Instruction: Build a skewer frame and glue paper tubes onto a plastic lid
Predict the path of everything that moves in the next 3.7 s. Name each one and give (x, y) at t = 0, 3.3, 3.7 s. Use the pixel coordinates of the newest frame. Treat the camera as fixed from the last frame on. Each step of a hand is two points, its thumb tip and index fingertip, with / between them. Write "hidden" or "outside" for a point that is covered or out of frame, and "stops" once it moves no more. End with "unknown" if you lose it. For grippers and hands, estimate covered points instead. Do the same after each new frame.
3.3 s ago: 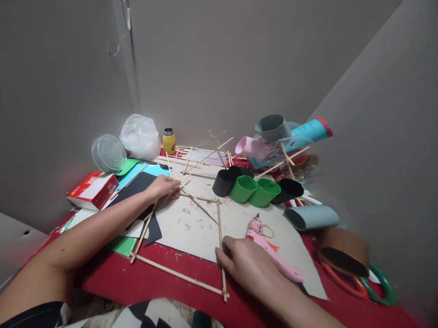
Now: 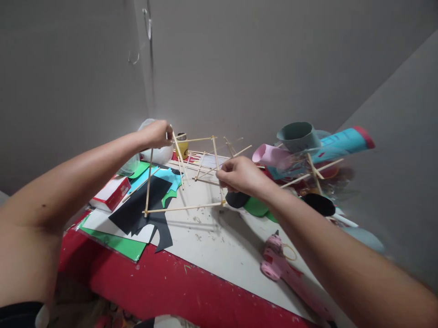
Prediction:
wooden skewer frame: (183, 175) (173, 182) (173, 182)
clear round plastic lid: (129, 166) (117, 136) (212, 240)
left hand: (170, 146)/(171, 144) (108, 119)/(104, 116) (203, 191)/(205, 186)
right hand: (220, 176)/(221, 184) (331, 299)/(315, 282) (301, 287)/(295, 270)

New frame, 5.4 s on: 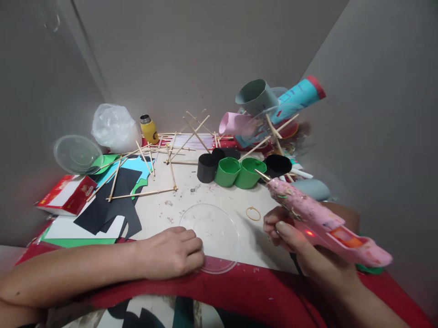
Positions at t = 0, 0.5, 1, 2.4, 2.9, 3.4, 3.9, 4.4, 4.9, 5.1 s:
clear round plastic lid: (209, 237) (210, 231) (219, 220) (212, 229) stops
pink hot glue gun: (322, 221) (324, 223) (345, 219) (327, 227) (328, 231) (304, 219) (273, 211) (263, 212) (281, 253) (286, 259)
black paper tube: (207, 168) (207, 168) (207, 168) (207, 168) (207, 166) (203, 194) (204, 198) (202, 196) (196, 198) (198, 194)
left hand: (201, 266)/(197, 260) (201, 266)/(199, 265) (193, 229)/(190, 233) (188, 188)/(191, 181) (205, 169)/(207, 170) (195, 185)/(188, 190) (197, 185)/(193, 190) (197, 184)/(200, 183) (194, 187)/(194, 192) (195, 183)/(189, 192)
right hand: (272, 221)/(269, 227) (274, 220)/(270, 226) (286, 214)/(282, 218) (273, 223)/(270, 221) (278, 221)/(271, 226) (267, 217)/(258, 213) (249, 210)/(238, 189) (239, 213)/(236, 220) (271, 255)/(269, 259) (290, 261)/(281, 261)

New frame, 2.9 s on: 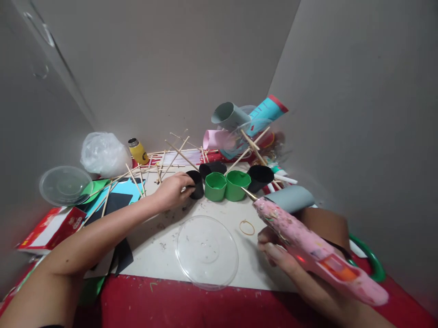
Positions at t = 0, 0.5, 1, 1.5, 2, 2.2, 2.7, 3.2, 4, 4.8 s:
pink hot glue gun: (311, 248) (288, 237) (259, 231) (253, 231) (279, 277) (287, 282) (283, 270) (287, 281) stops
black paper tube: (195, 185) (191, 217) (193, 220) (193, 218) (187, 220) (188, 216) (193, 216) stops
green paper tube: (215, 187) (215, 187) (215, 187) (215, 187) (215, 187) (215, 187) (215, 187) (215, 187) (215, 187) (227, 219)
left hand: (193, 189)/(195, 189) (182, 209)/(176, 214) (185, 208)/(183, 212) (186, 206)/(190, 203) (183, 209)/(185, 214) (183, 206)/(179, 215) (192, 203)/(184, 212) (190, 206)/(188, 216) (188, 207)/(193, 213) (189, 206)/(193, 212)
right hand: (264, 241)/(260, 246) (252, 238)/(246, 233) (236, 231)/(224, 208) (229, 234)/(228, 241) (267, 279)/(266, 283) (288, 284)/(280, 284) (287, 287)/(282, 269) (257, 261)/(247, 237) (218, 202)/(213, 193) (228, 203)/(237, 208)

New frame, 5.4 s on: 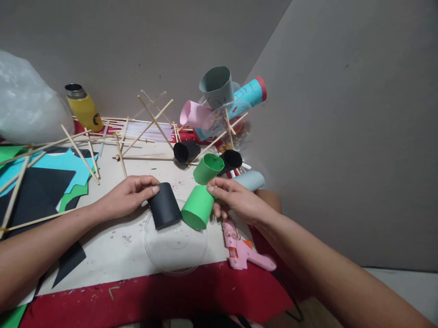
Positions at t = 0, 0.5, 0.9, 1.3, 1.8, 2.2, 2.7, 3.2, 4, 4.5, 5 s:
green paper tube: (198, 207) (197, 205) (196, 206) (193, 205) (194, 204) (196, 205) (194, 205) (188, 205) stops
green paper tube: (209, 168) (209, 168) (209, 168) (209, 168) (209, 168) (209, 168) (209, 168) (207, 169) (197, 225) (187, 283) (208, 256)
left hand: (163, 189)/(163, 194) (162, 188)/(165, 189) (160, 188)/(165, 186) (161, 192)/(165, 183) (164, 186)/(166, 181) (164, 189)/(168, 183) (161, 190)/(166, 181) (160, 190)/(165, 181) (162, 193)/(167, 186) stops
right hand: (203, 189)/(210, 194) (204, 187)/(209, 192) (202, 190)/(207, 193) (203, 192)/(203, 196) (200, 188)/(200, 192) (199, 188)/(197, 191) (201, 190)/(197, 188) (213, 175)/(209, 166) unknown

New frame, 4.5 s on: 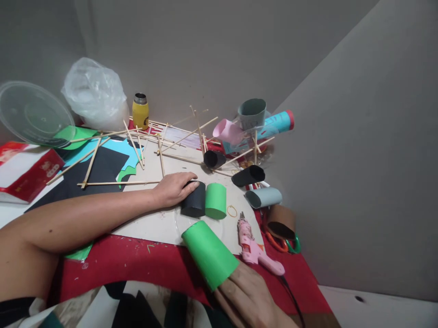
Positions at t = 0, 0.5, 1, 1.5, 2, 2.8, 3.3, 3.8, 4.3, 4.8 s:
green paper tube: (210, 254) (227, 244) (226, 240) (228, 238) (228, 235) (223, 244) (220, 234) (229, 225) stops
right hand: (221, 284)/(204, 275) (235, 273)/(220, 262) (230, 262)/(216, 249) (239, 265)/(225, 252) (234, 257)/(227, 249) (253, 274)/(242, 252) (231, 250)/(231, 261) (241, 239)/(247, 256) (243, 241)/(252, 258) (269, 195)/(267, 191)

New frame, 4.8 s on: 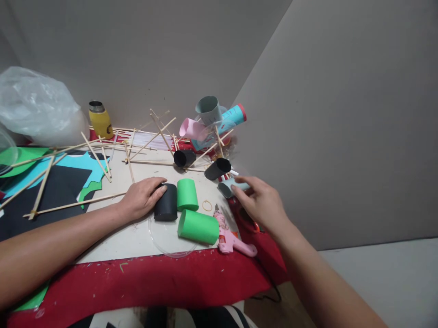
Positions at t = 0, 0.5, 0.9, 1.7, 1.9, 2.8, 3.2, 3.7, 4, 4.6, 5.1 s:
black paper tube: (166, 202) (166, 204) (165, 206) (164, 206) (163, 207) (163, 203) (164, 202) (165, 203) (165, 202) (166, 205) (165, 180)
green paper tube: (187, 194) (187, 194) (187, 194) (187, 194) (187, 194) (187, 194) (187, 194) (187, 194) (187, 194) (188, 198) (232, 139)
green paper tube: (198, 227) (198, 227) (198, 227) (198, 227) (198, 227) (198, 227) (198, 227) (233, 218) (221, 178) (228, 160) (228, 160)
black paper tube: (218, 169) (228, 163) (189, 261) (179, 255) (181, 257) (189, 268) stops
left hand: (165, 188)/(167, 182) (165, 189)/(168, 183) (166, 192)/(168, 186) (164, 191)/(166, 191) (164, 192)/(163, 196) (163, 191)/(168, 185) (164, 189)/(169, 183) (165, 189)/(169, 183) (165, 189)/(169, 183) (168, 191)/(170, 193) (157, 168)/(153, 177)
right hand: (233, 187)/(232, 183) (231, 177)/(228, 174) (207, 309)/(189, 296) (186, 283)/(176, 282) (179, 286)/(179, 289) (191, 325)/(177, 307) (225, 235)/(226, 213) (241, 203)/(234, 185) (225, 171)/(219, 158) (188, 182)/(181, 169) (237, 136)/(231, 126)

